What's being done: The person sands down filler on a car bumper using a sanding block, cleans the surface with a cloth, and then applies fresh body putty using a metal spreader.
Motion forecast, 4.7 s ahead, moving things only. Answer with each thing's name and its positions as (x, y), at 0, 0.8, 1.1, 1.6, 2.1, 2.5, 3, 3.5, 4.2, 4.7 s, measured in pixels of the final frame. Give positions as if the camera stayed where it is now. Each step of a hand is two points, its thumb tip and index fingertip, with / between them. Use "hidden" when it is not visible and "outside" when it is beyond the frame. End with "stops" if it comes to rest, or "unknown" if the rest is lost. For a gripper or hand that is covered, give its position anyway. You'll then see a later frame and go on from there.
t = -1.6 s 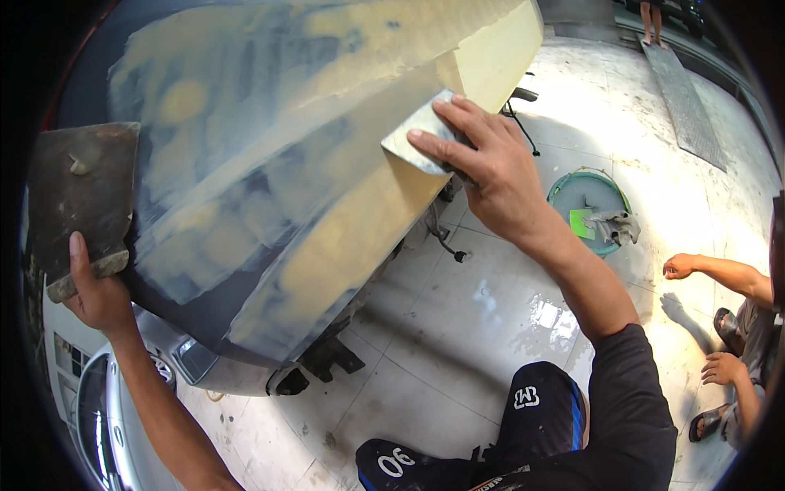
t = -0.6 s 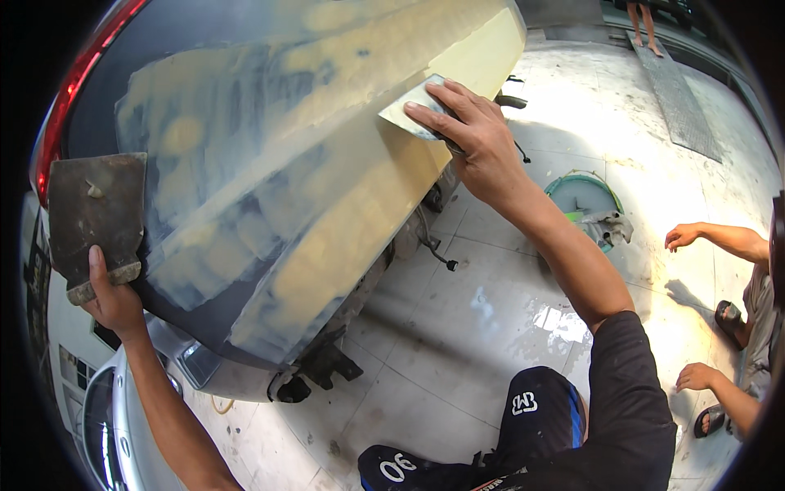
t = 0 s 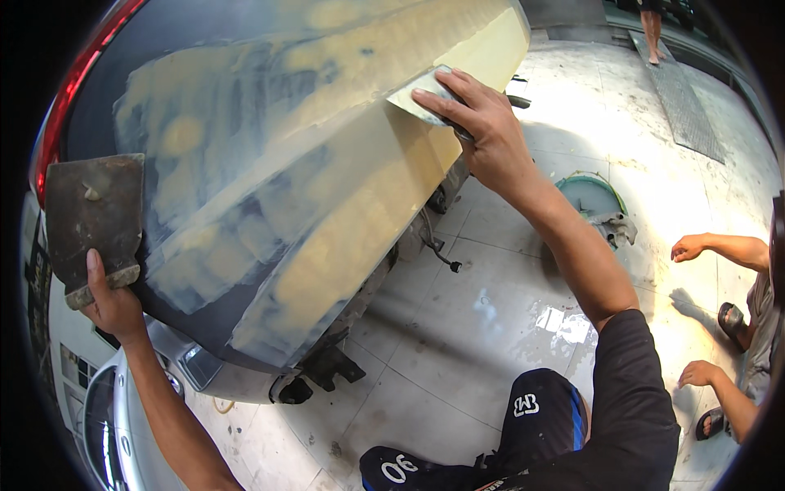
small metal putty spreader: (426, 97) (444, 212) (456, 137) (430, 87) (430, 84) (443, 138) (468, 181) (442, 78) (441, 78) (464, 168)
right hand: (450, 121)/(418, 99) (467, 223)/(439, 215) (483, 157)/(448, 138) (454, 108)/(421, 90) (464, 101)/(424, 82) (477, 157)/(435, 141) (487, 197)/(457, 184) (466, 99)/(435, 79) (473, 98)/(434, 78) (484, 187)/(454, 175)

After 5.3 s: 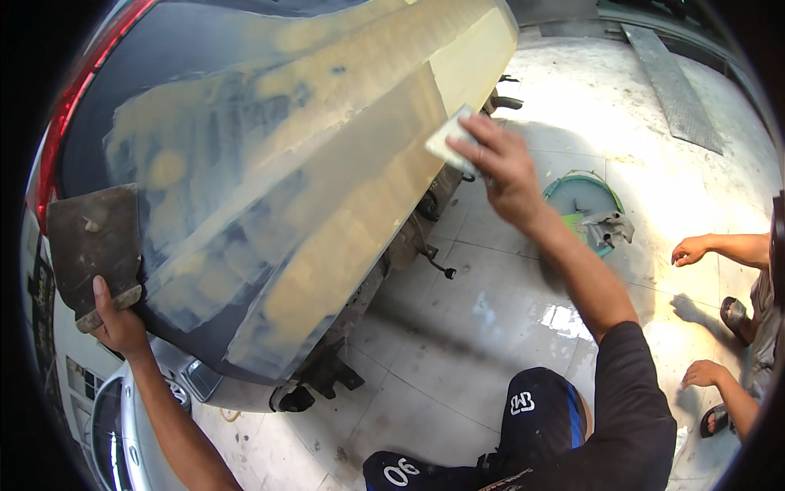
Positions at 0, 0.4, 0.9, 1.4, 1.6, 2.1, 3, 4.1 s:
small metal putty spreader: (457, 140) (437, 190) (439, 184) (440, 184) (446, 214) (411, 227) (424, 206) (386, 261)
right hand: (483, 166)/(450, 147) (455, 209)/(429, 195) (462, 202)/(434, 191) (466, 200)/(431, 190) (464, 225)/(436, 219) (431, 244)/(399, 234) (442, 229)/(416, 214) (407, 280)/(376, 268)

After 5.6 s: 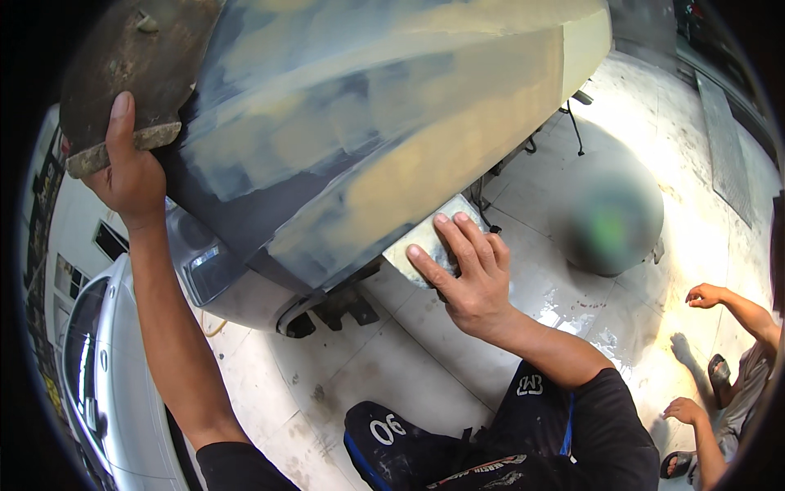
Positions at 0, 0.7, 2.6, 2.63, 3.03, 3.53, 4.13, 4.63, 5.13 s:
dark wide putty scraper with handle strip: (133, 68) (129, 86) (138, 67) (138, 67) (136, 71) (134, 75) (126, 77) (120, 86) (117, 85)
small metal putty spreader: (432, 243) (424, 253) (445, 224) (444, 223) (445, 228) (447, 232) (451, 226) (474, 198) (485, 185)
left hand: (123, 119)/(128, 87) (120, 131)/(130, 89) (118, 116)/(127, 89) (120, 114)/(127, 88) (119, 108)/(117, 90) (119, 107)/(115, 89) (114, 112)/(111, 95) (111, 123)/(112, 105) (111, 124)/(111, 110)
right hand: (440, 271)/(416, 247) (428, 281)/(405, 260) (450, 247)/(431, 223) (450, 246)/(431, 221) (450, 247)/(432, 229) (450, 255)/(433, 231) (455, 253)/(441, 227) (479, 227)/(465, 201) (492, 212)/(479, 186)

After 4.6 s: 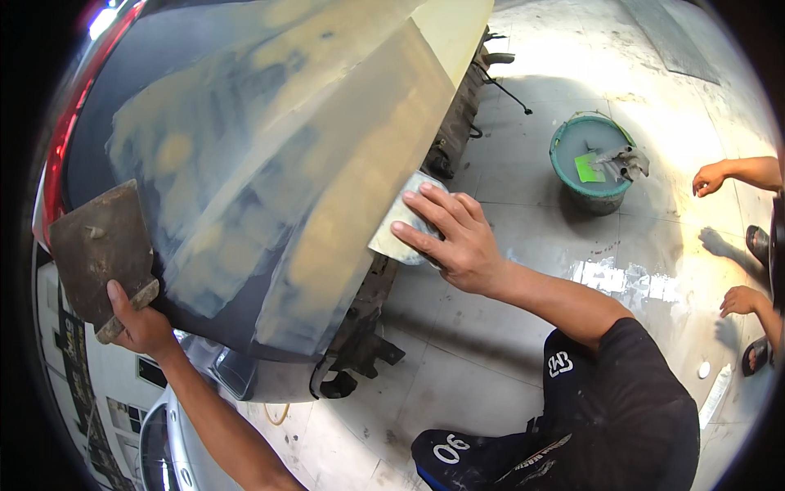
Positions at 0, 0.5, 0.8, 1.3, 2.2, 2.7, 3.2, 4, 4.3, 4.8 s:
dark wide putty scraper with handle strip: (103, 255) (101, 255) (99, 256) (102, 253) (100, 258) (97, 264) (96, 265) (301, 334) (452, 341) (471, 341)
small metal putty spreader: (410, 220) (414, 203) (408, 208) (394, 230) (423, 207) (441, 196) (439, 193) (549, 261) (505, 340) (510, 291)
left hand: (110, 285)/(105, 270) (111, 285)/(106, 273) (111, 290)/(105, 278) (110, 283)/(107, 270) (107, 290)/(104, 277) (103, 295)/(96, 284) (110, 297)/(101, 289) (285, 359)/(274, 322) (444, 367)/(441, 324) (464, 357)/(468, 335)
right hand: (429, 241)/(399, 228) (436, 222)/(405, 209) (428, 227)/(400, 215) (417, 250)/(386, 239) (445, 231)/(416, 216) (456, 212)/(434, 197) (458, 212)/(431, 197) (563, 287)/(548, 248) (525, 357)/(485, 345) (548, 314)/(506, 300)

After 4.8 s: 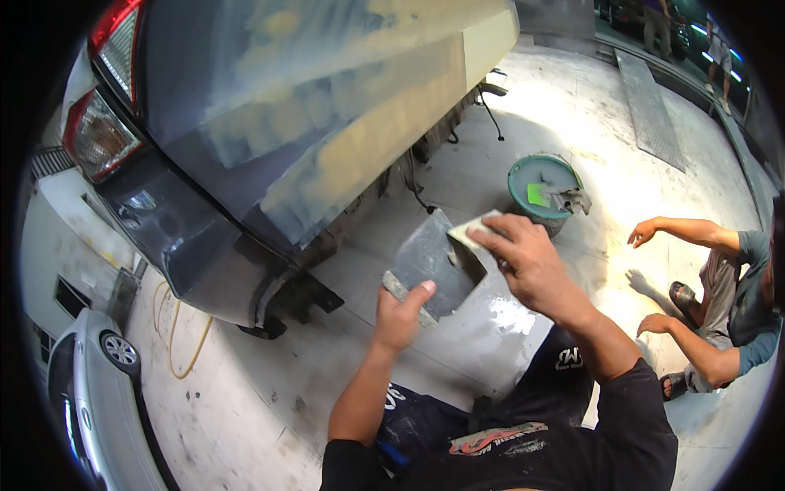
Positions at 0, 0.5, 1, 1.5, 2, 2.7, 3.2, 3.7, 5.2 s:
dark wide putty scraper with handle strip: (434, 269) (418, 230) (78, 150) hidden (107, 37) (149, 61) (118, 37) hidden hidden
small metal putty spreader: (476, 231) (478, 285) (489, 235) (509, 216) (506, 208) (522, 216) (516, 202) (466, 81) (263, 4)
left hand: (427, 282)/(432, 265) (414, 256)/(408, 247) (93, 161)/(110, 127) unknown
right hand: (500, 259)/(474, 234) (488, 295)/(467, 278) (512, 229)/(483, 227) (531, 209)/(508, 207) (528, 201)/(505, 198) (544, 210)/(522, 199) (549, 196)/(520, 186) (499, 75)/(470, 68) (274, 29)/outside

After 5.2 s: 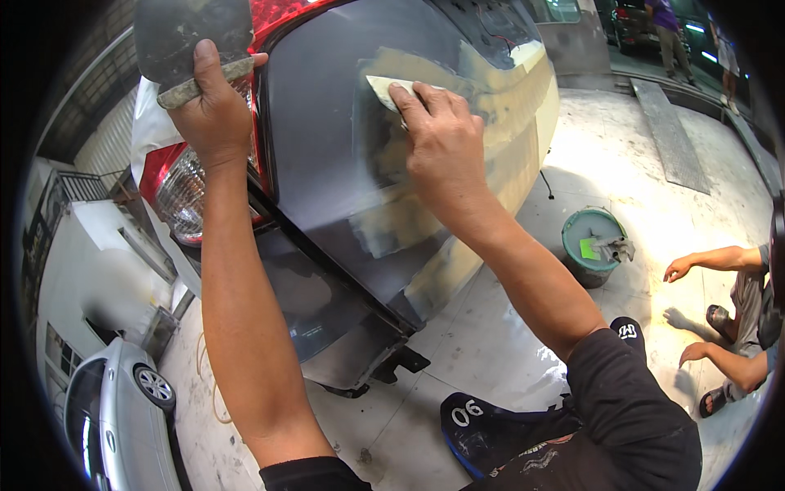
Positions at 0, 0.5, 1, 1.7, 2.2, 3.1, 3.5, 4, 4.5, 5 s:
dark wide putty scraper with handle strip: (194, 37) (192, 39) (202, 42) (200, 44) (199, 53) (199, 78) (203, 57) (199, 62) (197, 42) (196, 46)
small metal putty spreader: (396, 96) (411, 103) (394, 103) (393, 107) (399, 86) (382, 193) (404, 192) (380, 157) (426, 88) (408, 88)
left hand: (205, 41)/(217, 36) (208, 43)/(207, 33) (210, 43)/(220, 37) (209, 42)/(224, 40) (209, 45)/(223, 37) (213, 34)/(235, 26) (208, 36)/(214, 29) (207, 39)/(212, 30) (211, 46)/(212, 37) (206, 47)/(209, 38)
right hand: (411, 126)/(398, 90) (428, 134)/(416, 97) (422, 123)/(393, 100) (423, 133)/(396, 102) (425, 112)/(401, 83) (414, 220)/(383, 193) (442, 205)/(411, 183) (419, 178)/(387, 152) (449, 109)/(429, 81) (436, 112)/(412, 81)

